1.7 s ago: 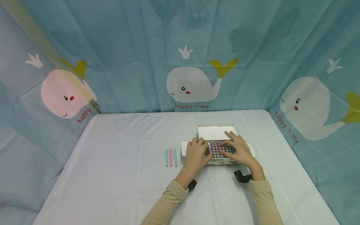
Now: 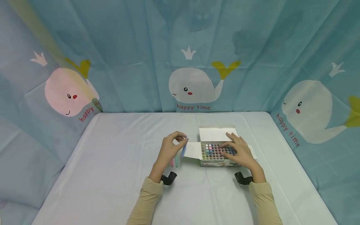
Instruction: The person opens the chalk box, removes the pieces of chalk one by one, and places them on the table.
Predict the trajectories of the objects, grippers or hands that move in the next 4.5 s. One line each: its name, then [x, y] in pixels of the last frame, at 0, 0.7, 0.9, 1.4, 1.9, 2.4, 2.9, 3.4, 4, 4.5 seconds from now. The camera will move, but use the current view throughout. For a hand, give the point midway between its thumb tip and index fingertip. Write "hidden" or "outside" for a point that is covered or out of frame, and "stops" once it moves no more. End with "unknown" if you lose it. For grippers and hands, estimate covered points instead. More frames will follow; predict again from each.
blue chalk stick: [184, 149] [170, 149] [166, 153] [164, 158] stops
left hand: [183, 139] [168, 140] [164, 143] [160, 150] [160, 151] [160, 148] [169, 143] [185, 144] [202, 151] [209, 152]

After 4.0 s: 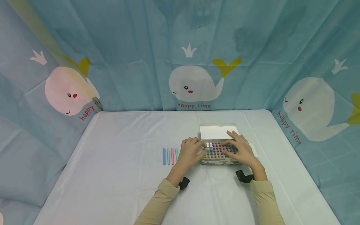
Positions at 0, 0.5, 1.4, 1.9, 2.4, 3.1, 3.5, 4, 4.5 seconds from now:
blue chalk stick: [212, 149] [211, 148] [211, 147] [213, 145] [201, 149] [187, 147] [177, 144] [167, 146] [162, 153]
left hand: [203, 150] [210, 151] [212, 145] [209, 141] [200, 140] [185, 138] [173, 136] [164, 138] [159, 144]

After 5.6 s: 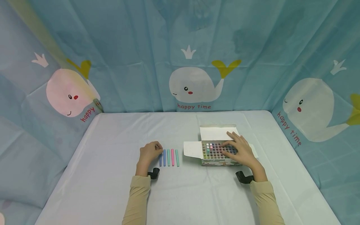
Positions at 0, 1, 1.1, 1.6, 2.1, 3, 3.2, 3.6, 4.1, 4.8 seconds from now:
left hand: [157, 150] [158, 149] [159, 147] [170, 143] [178, 141] [203, 152] [205, 153] [205, 152] [206, 150] [201, 143]

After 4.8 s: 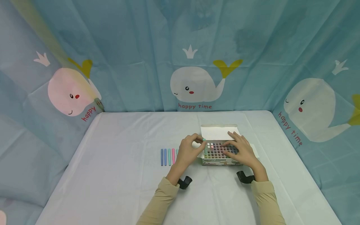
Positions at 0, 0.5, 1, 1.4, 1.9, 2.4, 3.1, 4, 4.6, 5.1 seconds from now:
green chalk stick: [206, 149] [189, 148] [177, 146] [169, 148] [160, 153] [158, 157] stops
left hand: [202, 142] [188, 139] [174, 138] [166, 140] [157, 145] [155, 149] [154, 151] [164, 144] [187, 143] [205, 149]

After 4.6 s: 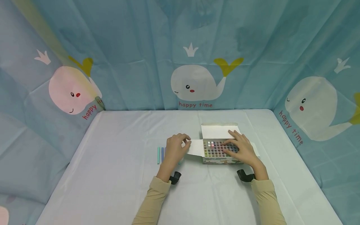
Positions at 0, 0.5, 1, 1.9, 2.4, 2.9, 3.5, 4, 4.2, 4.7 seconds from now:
salmon pink chalk stick: [212, 145] [212, 145] [212, 145] [212, 143] [205, 146] [196, 147] [184, 148] [173, 147] [167, 146] [159, 148]
left hand: [187, 141] [205, 147] [209, 147] [209, 138] [202, 136] [193, 137] [181, 139] [169, 137] [164, 136] [156, 139]

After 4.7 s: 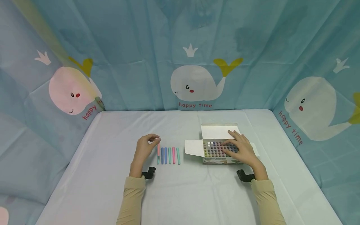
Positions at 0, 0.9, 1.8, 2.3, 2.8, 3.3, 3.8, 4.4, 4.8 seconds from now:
salmon pink chalk stick: [159, 148] [154, 156] stops
left hand: [155, 139] [151, 147] [151, 148] [150, 147] [159, 143] [176, 143] [190, 144] [206, 144] [208, 144]

